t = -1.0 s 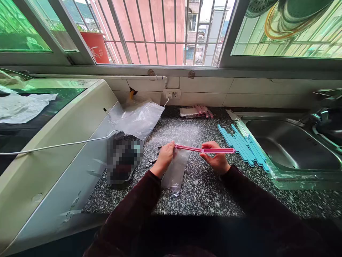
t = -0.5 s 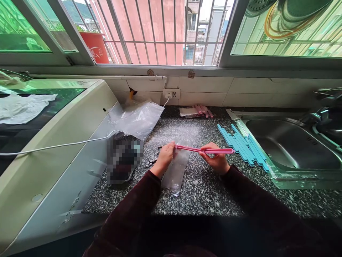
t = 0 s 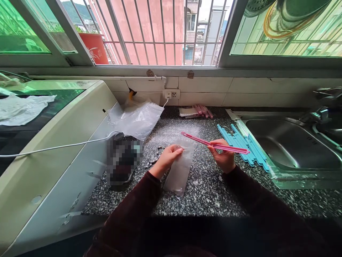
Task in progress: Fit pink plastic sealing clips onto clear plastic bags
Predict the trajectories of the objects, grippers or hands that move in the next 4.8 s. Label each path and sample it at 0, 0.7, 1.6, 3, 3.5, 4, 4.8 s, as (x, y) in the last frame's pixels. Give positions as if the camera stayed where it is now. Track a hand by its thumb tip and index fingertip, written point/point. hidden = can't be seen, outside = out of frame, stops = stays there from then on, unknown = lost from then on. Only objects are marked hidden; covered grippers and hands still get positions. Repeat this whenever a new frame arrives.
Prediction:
pink plastic sealing clip: (212, 144) (201, 152) (200, 152) (199, 152) (199, 155) stops
left hand: (185, 150)/(183, 152) (188, 152)/(186, 157) (186, 150)/(188, 150) (184, 148)/(179, 153) (186, 150)/(182, 154) (187, 149)/(183, 155) (180, 141)/(182, 152)
right hand: (209, 146)/(210, 145) (200, 153)/(200, 152) (199, 155)/(199, 153) (205, 153)/(204, 152) (201, 154)/(200, 152) (201, 154)/(199, 152) (197, 155)/(196, 153)

